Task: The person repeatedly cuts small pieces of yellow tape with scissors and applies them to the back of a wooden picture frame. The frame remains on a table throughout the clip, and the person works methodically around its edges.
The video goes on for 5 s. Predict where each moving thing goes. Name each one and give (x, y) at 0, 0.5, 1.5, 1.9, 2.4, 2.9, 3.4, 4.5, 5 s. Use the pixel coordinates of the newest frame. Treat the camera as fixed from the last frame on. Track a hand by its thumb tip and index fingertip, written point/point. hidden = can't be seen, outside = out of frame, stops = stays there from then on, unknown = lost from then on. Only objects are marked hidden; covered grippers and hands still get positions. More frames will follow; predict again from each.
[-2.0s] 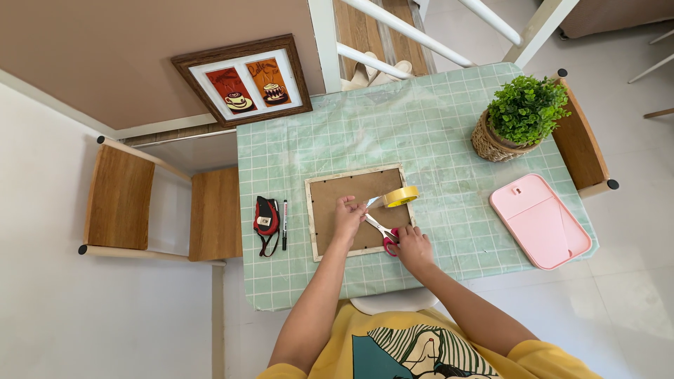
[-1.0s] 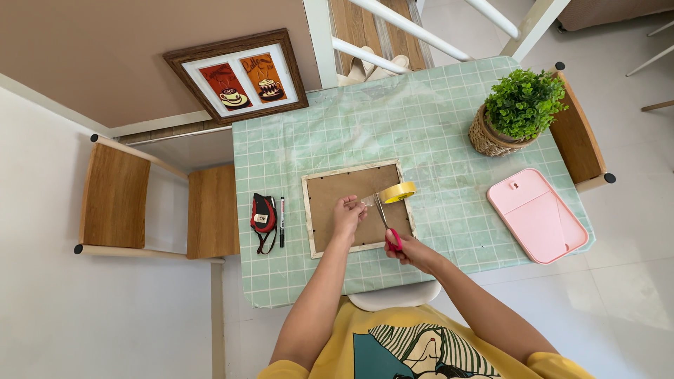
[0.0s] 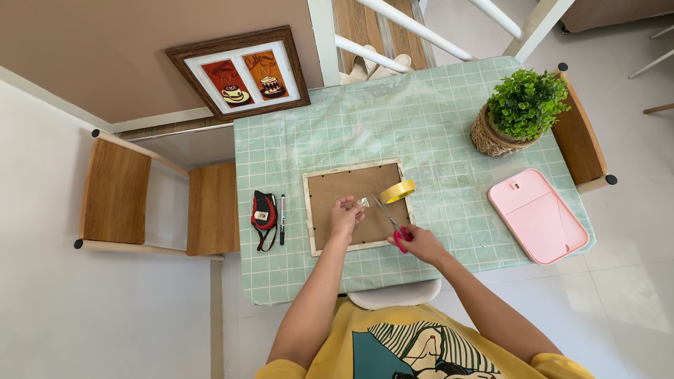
small piece of clear tape: (362, 202) (378, 199) (376, 200) (376, 200) (343, 206) (336, 214) (325, 225) (319, 250) (317, 247)
left hand: (358, 206)/(352, 198) (382, 197)/(358, 165) (397, 195)/(382, 151) (371, 200)/(348, 163) (334, 226)/(313, 192) (333, 228)/(307, 203) (325, 234)/(301, 211) (316, 252)/(294, 237) (312, 251)/(284, 244)
right hand: (389, 241)/(406, 243) (393, 241)/(407, 240) (403, 243)/(410, 223) (391, 205)/(393, 200) (350, 203)/(352, 201) (340, 209)/(344, 207) (330, 224)/(332, 221) (319, 245)/(321, 246) (319, 243)/(322, 242)

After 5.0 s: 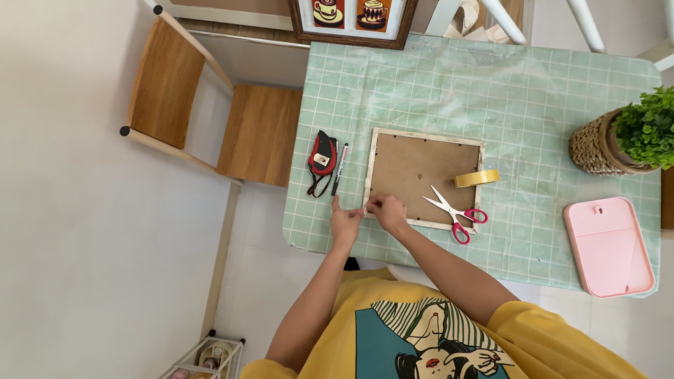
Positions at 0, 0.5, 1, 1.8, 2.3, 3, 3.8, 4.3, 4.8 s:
yellow tape roll: (476, 179) (476, 179) (476, 179) (476, 179) (476, 179) (470, 182) (453, 185) (449, 188) (447, 189)
left hand: (361, 213)/(333, 196) (363, 213)/(355, 203) (364, 212)/(359, 206) (363, 209)/(360, 207) (365, 211)/(363, 209) (370, 218)/(356, 205) (437, 185)/(435, 185) (423, 185)/(424, 187) (421, 183)/(422, 186)
right hand: (369, 207)/(371, 207) (367, 206)/(371, 206) (364, 205)/(374, 206) (373, 197)/(374, 198) (457, 183)/(451, 183) (495, 183)/(489, 181) (473, 188)/(477, 175) (470, 195)/(475, 181) (477, 189)/(470, 193)

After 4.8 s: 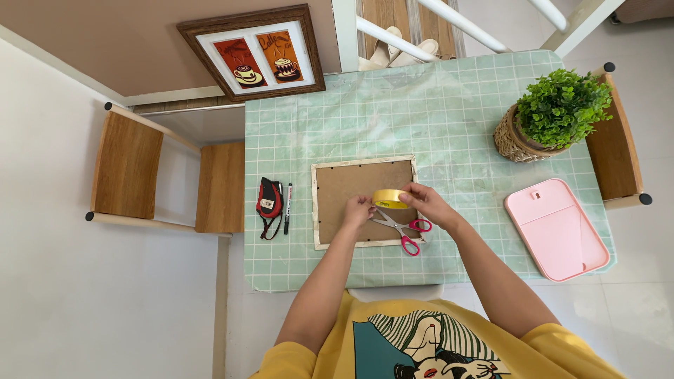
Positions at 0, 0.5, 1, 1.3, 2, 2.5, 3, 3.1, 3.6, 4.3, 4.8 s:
pink-handled scissors: (399, 226) (399, 226) (399, 226) (399, 226) (399, 228) (403, 250) (392, 238) (392, 235) (391, 233) (391, 235) (370, 236)
yellow tape roll: (392, 199) (396, 196) (399, 194) (406, 192) stops
small piece of clear tape: hidden hidden hidden hidden hidden hidden hidden hidden (367, 206) (368, 225) (377, 238)
left hand: (370, 199)/(372, 200) (348, 199)/(348, 202) (351, 200)/(352, 202) (353, 199)/(354, 200) (354, 199)/(355, 200) (356, 201)/(357, 202) (357, 204)/(359, 204) (358, 204)/(359, 205) (359, 207)/(360, 206) (361, 224)/(363, 224) (369, 240)/(370, 238)
right hand: (400, 196)/(400, 201) (396, 195)/(399, 191) (401, 195)/(403, 181) (412, 216)/(421, 204) (413, 244)/(418, 227) (408, 261)/(413, 254) (389, 240)/(394, 254) (389, 238)/(394, 251) (387, 245)/(401, 248) (399, 235)/(404, 232) (386, 237)/(389, 238)

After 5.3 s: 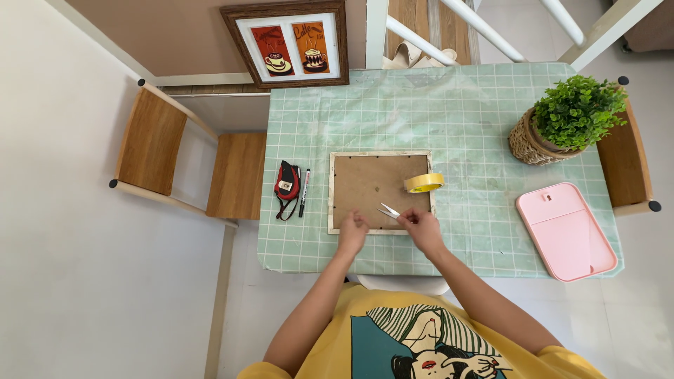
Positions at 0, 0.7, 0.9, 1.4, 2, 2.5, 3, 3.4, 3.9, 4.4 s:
small piece of clear tape: (397, 220) (383, 212) (382, 213) (379, 214) (381, 207) (399, 178) (385, 153) (378, 155) stops
left hand: (365, 222)/(360, 206) (378, 210)/(375, 211) (375, 213)/(373, 213) (372, 214)/(367, 214) (379, 213)/(377, 210) (397, 180)/(394, 178) (377, 155)/(378, 156) (372, 157)/(372, 157) (370, 156)/(371, 156) (371, 156)/(367, 152)
right hand: (400, 220)/(403, 220) (393, 214)/(388, 213) (392, 214)/(386, 212) (388, 218)/(381, 213) (387, 209)/(381, 210) (405, 178)/(400, 178) (399, 152)/(400, 146) (383, 155)/(388, 155) stops

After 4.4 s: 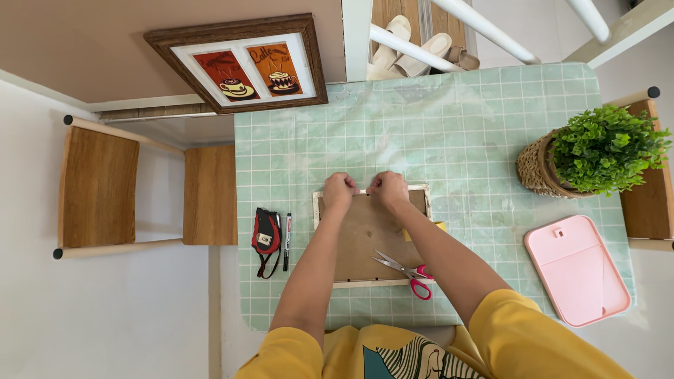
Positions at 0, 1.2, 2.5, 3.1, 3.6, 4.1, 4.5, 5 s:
pink-handled scissors: (406, 272) (406, 272) (406, 272) (406, 272) (406, 272) (410, 273) (421, 295) (412, 278)
yellow tape roll: (438, 227) (421, 236) (414, 250) (408, 255) (432, 261) stops
left hand: (356, 191)/(351, 188) (396, 226)/(394, 225) (367, 226)/(365, 227) (364, 229)/(362, 230) (368, 236)/(366, 236) (370, 237)/(369, 237) stops
right hand: (369, 191)/(376, 188) (418, 249)/(417, 227) (407, 240)/(412, 224) (402, 241)/(408, 225) (417, 277)/(426, 269) (425, 285)/(423, 272) (420, 307)/(423, 311) (411, 284)/(412, 300)

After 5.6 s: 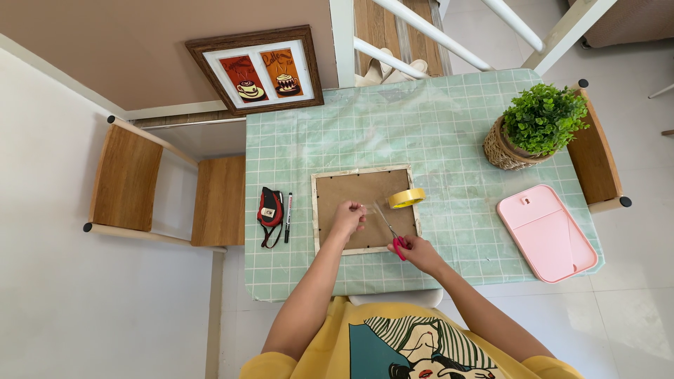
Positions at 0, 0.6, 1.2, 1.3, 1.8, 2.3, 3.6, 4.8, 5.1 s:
small piece of clear tape: (369, 210) (367, 212) (373, 218) (373, 218) (375, 205) (378, 202) (378, 185) (386, 165) (391, 164)
left hand: (364, 209)/(363, 209) (360, 212)/(360, 212) (367, 217)/(366, 217) (365, 214)/(366, 212) (365, 201)/(366, 201) (373, 197)/(372, 195) (374, 184)/(372, 181) (381, 166)/(379, 160) (385, 166)/(385, 167)
right hand: (389, 247)/(401, 252) (403, 248)/(409, 236) (381, 224)/(383, 226) (383, 221)/(385, 223) (385, 207)/(384, 206) (388, 203)/(381, 204) (385, 186)/(380, 190) (393, 166)/(396, 156) (392, 165)/(394, 156)

